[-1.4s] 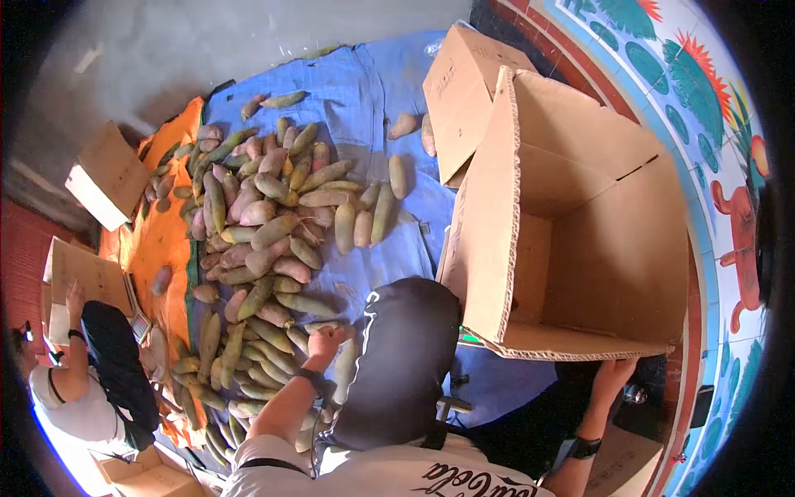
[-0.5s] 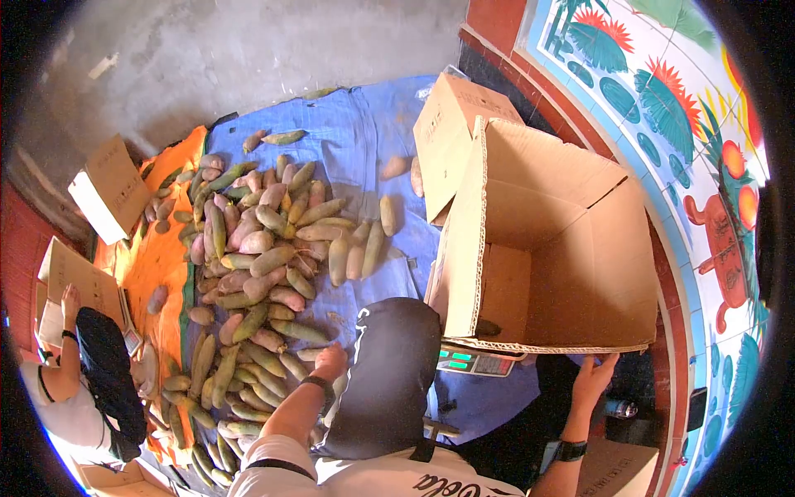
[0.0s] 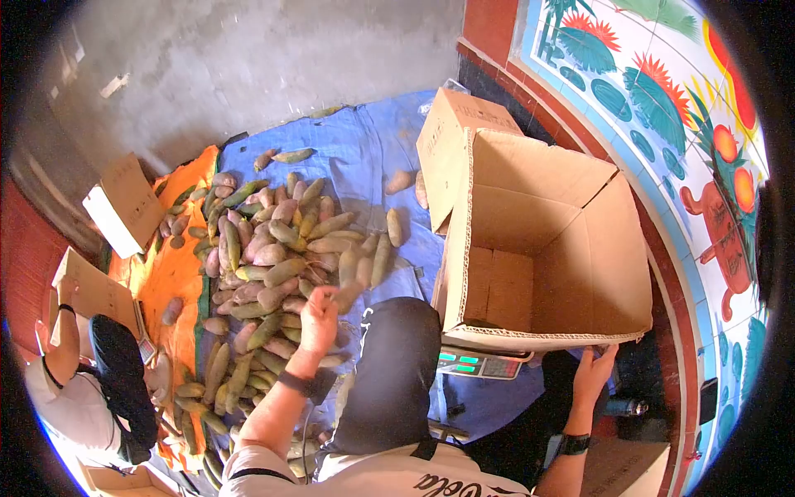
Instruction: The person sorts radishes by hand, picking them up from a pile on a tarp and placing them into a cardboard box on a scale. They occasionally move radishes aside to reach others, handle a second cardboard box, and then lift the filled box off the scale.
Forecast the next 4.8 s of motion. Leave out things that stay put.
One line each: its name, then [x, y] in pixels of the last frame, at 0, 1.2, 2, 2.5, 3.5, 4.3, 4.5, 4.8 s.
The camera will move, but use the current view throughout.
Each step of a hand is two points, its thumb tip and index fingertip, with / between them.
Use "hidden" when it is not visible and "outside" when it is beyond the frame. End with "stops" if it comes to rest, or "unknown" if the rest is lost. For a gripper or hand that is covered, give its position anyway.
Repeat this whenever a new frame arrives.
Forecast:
long green radish: [343, 393] [343, 393] [343, 393] [347, 396] [340, 410] [359, 272] [432, 274] [483, 294]
left hand: [333, 305]/[336, 296] [485, 313]/[513, 302] [330, 346]/[330, 343] [351, 392]/[345, 372] [345, 403]/[343, 389] [352, 304]/[328, 279] [413, 319]/[391, 295] [476, 349]/[475, 345]

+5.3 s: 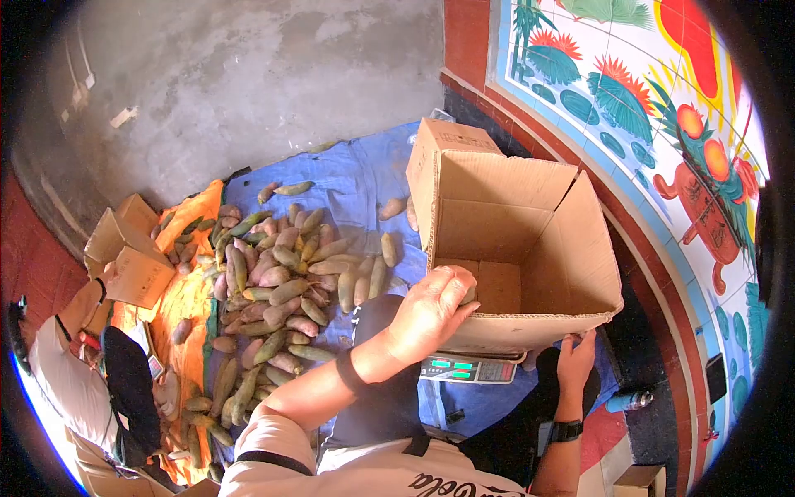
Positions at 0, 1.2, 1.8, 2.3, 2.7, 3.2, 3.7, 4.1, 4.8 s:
large pink radish: hidden [355, 357] [355, 357] [355, 357] [361, 347] [367, 350] [350, 345] [340, 260] [490, 276]
left hand: [473, 305]/[469, 283] [419, 292]/[417, 274] [322, 308]/[318, 300] [332, 380]/[328, 376] [360, 376]/[347, 365] [375, 373]/[351, 362] [354, 360]/[341, 355] [342, 295]/[323, 268] [475, 297]/[483, 230]

